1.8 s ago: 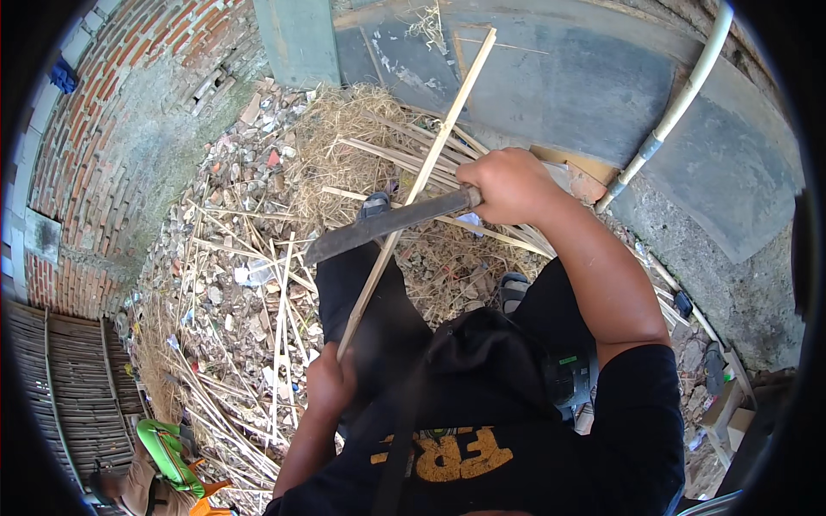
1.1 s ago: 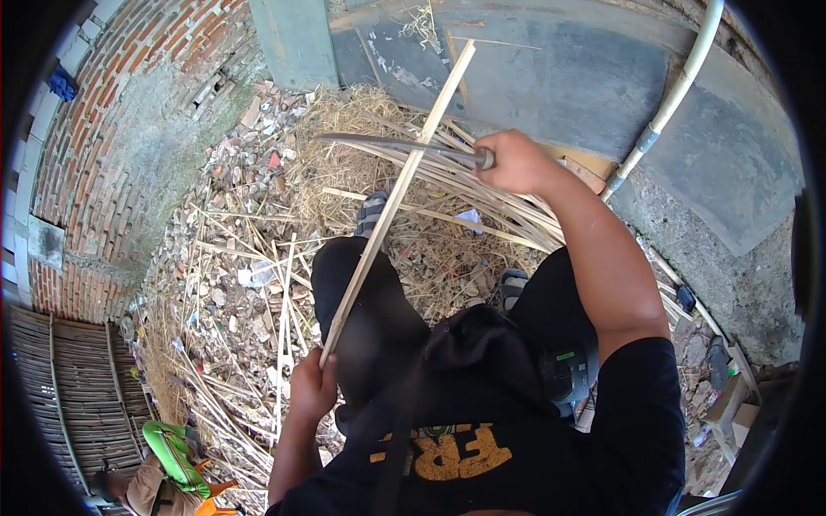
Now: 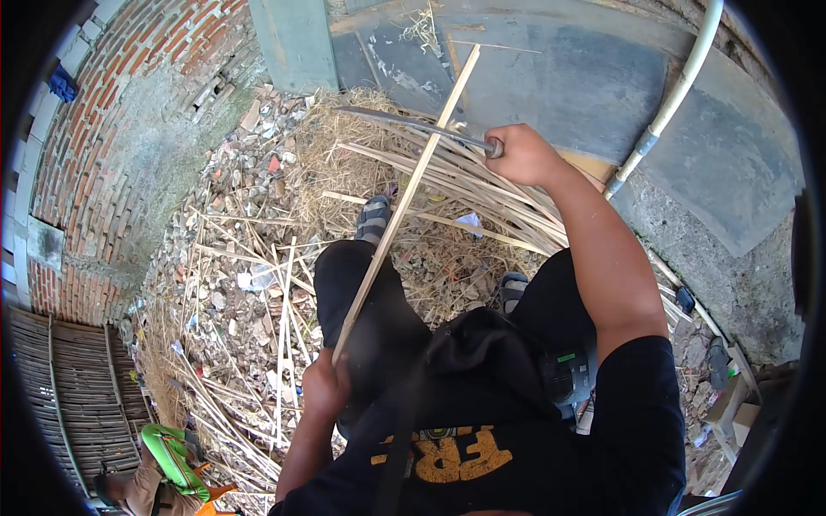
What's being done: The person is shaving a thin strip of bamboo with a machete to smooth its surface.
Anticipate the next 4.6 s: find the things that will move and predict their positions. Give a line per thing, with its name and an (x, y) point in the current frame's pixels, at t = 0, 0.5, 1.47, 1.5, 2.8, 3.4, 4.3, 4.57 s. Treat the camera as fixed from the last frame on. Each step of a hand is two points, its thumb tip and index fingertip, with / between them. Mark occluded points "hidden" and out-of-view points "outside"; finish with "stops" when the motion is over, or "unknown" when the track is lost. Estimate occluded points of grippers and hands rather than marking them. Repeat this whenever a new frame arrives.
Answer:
machete: (422, 125) (411, 162) (389, 214) (386, 220) (418, 142) (425, 105) (410, 128) (393, 198)
right hand: (488, 167)/(484, 155) (482, 183)/(474, 170) (476, 194)/(470, 184) (473, 200)/(466, 189) (488, 168)/(480, 158) (491, 146)/(484, 131) (494, 160)/(489, 146) (484, 177)/(480, 161)

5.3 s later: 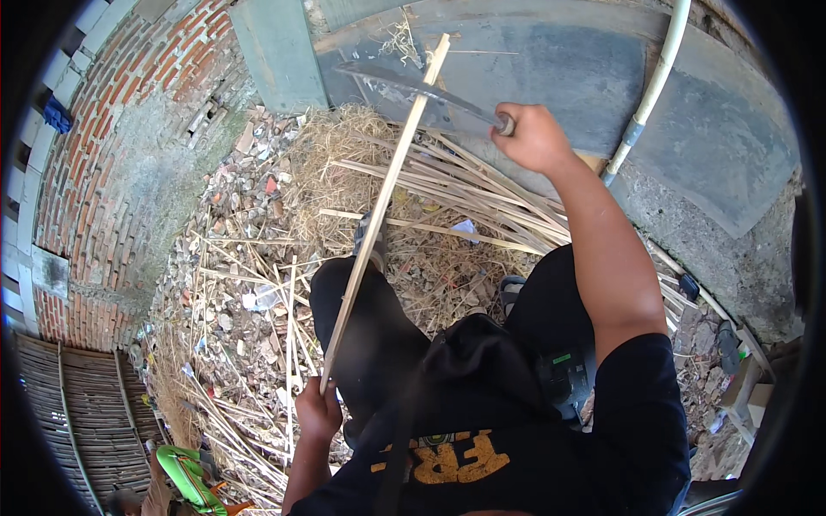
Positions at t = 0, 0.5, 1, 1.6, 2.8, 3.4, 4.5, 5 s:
machete: (430, 92) (392, 195) (393, 191) (393, 198) (463, 69) (392, 176) (375, 202) (379, 203)
long thin bamboo strip: (382, 204) (395, 219) (388, 216) (393, 231) (390, 230) (390, 230) (381, 229) (376, 232)
left hand: (330, 382)/(328, 389) (341, 387)/(337, 393) (338, 386)/(336, 393) (339, 395)/(334, 400) (336, 394)/(332, 402) (335, 393)/(333, 400) (338, 393)/(337, 402) (331, 400)/(335, 407)
right hand: (495, 143)/(494, 130) (480, 184)/(475, 170) (489, 180)/(475, 162) (484, 180)/(480, 166) (517, 125)/(523, 116) (482, 172)/(476, 155) (461, 189)/(452, 173) (464, 191)/(462, 178)

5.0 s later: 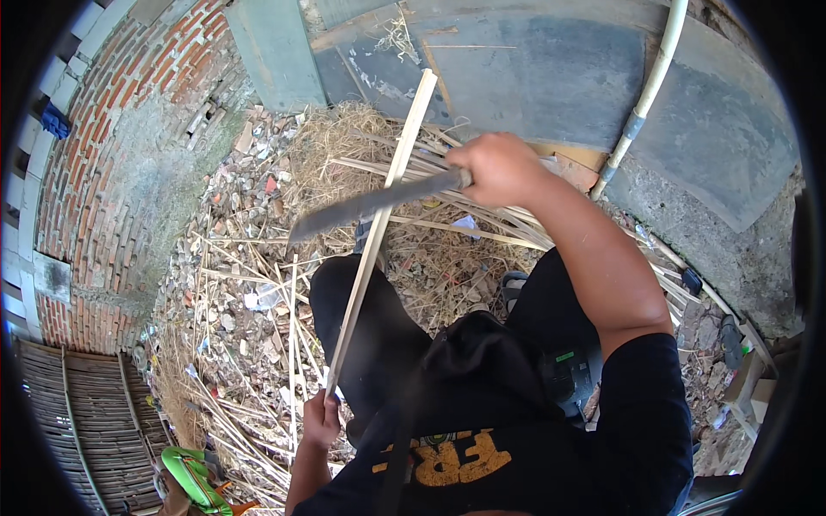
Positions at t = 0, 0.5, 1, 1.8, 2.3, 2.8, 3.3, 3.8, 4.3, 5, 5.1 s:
machete: (379, 199) (383, 158) (420, 113) (385, 201) (386, 146) (414, 104) (387, 162) (397, 129) (421, 92) (432, 86) (412, 107)
right hand: (465, 186)/(463, 173) (470, 172)/(465, 154) (486, 149)/(487, 133) (469, 185)/(464, 172) (469, 168)/(467, 153) (481, 143)/(485, 128) (475, 166)/(479, 154) (480, 147)/(481, 130) (483, 133)/(494, 125) (490, 134)/(496, 127) (491, 142)/(495, 131)

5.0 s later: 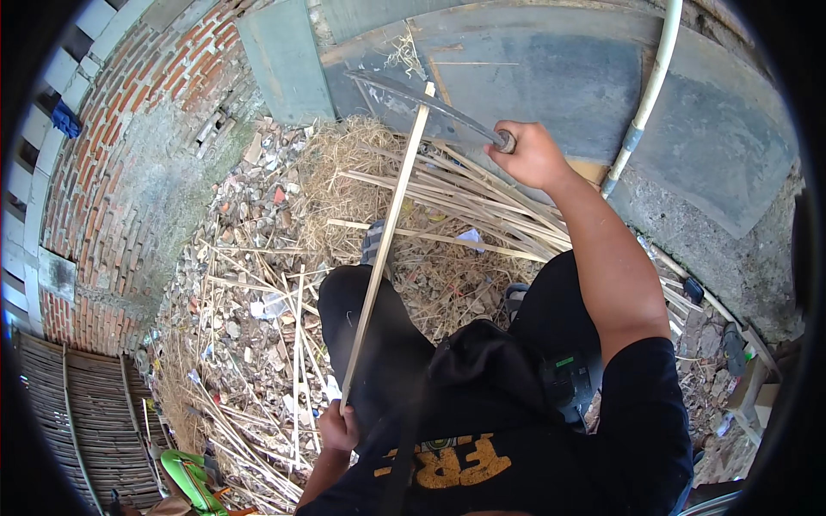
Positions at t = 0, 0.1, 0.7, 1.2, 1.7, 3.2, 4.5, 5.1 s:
machete: (435, 103) (416, 123) (393, 177) (379, 182) (411, 131) (371, 271) (360, 242) (356, 240)
long thin bamboo strip: (385, 244) (383, 241) (385, 244) (381, 245) (395, 250) (396, 248) (380, 242) (359, 239)
right hand: (490, 149)/(496, 142) (491, 156)/(495, 145) (475, 184)/(477, 171) (467, 195)/(467, 182) (474, 165)/(479, 154) (446, 239)/(443, 227) (434, 224)/(426, 199) (425, 229)/(422, 204)

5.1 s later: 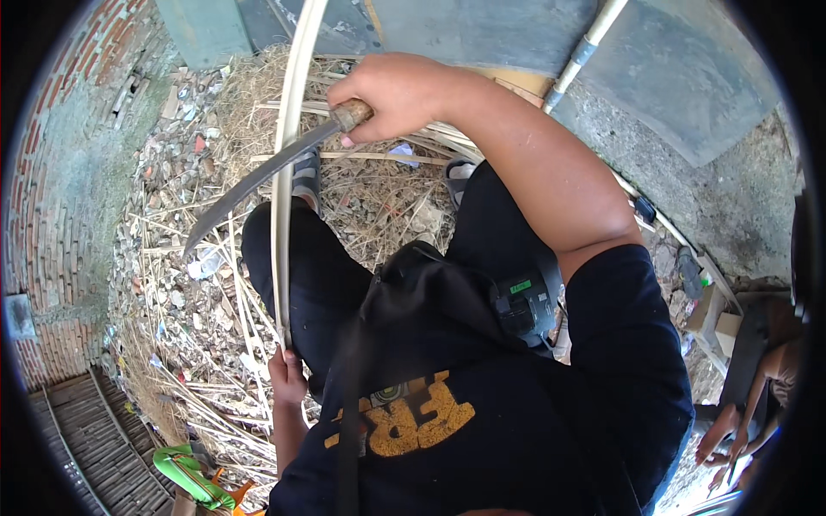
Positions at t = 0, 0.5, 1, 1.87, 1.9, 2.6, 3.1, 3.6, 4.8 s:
machete: (274, 164) (275, 151) (296, 176) (286, 152) (291, 170) (293, 102) (296, 104) (296, 93) (294, 89)
long thin bamboo strip: (283, 168) (306, 151) (320, 168) (314, 165) (316, 166) (314, 163) (321, 163) (314, 160) (321, 152)
left hand: (289, 350)/(301, 353) (290, 334)/(302, 340) (298, 348)/(307, 358) (293, 344)/(308, 357) (292, 345)/(307, 358) (299, 339)/(307, 350) stops
right hand: (351, 140)/(346, 114) (364, 121)/(354, 96) (385, 115)/(373, 106) (382, 113)/(371, 100) (379, 128)/(366, 114) (387, 96)/(378, 87) (389, 97)/(381, 87) (395, 86)/(383, 75) (398, 78)/(391, 67)

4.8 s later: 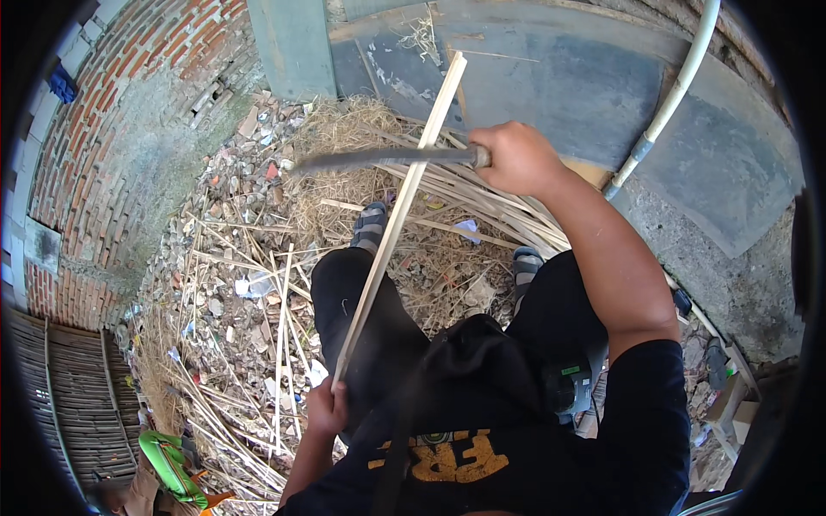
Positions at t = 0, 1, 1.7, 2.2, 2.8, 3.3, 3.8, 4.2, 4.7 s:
machete: (390, 156) (403, 156) (380, 224) (380, 213) (378, 253) (378, 238) (381, 243) (382, 184) (390, 166)
right hand: (484, 167)/(478, 154) (494, 179)/(487, 166) (473, 206)/(462, 195) (475, 196)/(469, 183) (468, 212)/(457, 205) (466, 202)/(458, 193) (465, 201)/(454, 194) (475, 177)/(465, 165) (484, 168)/(473, 153)

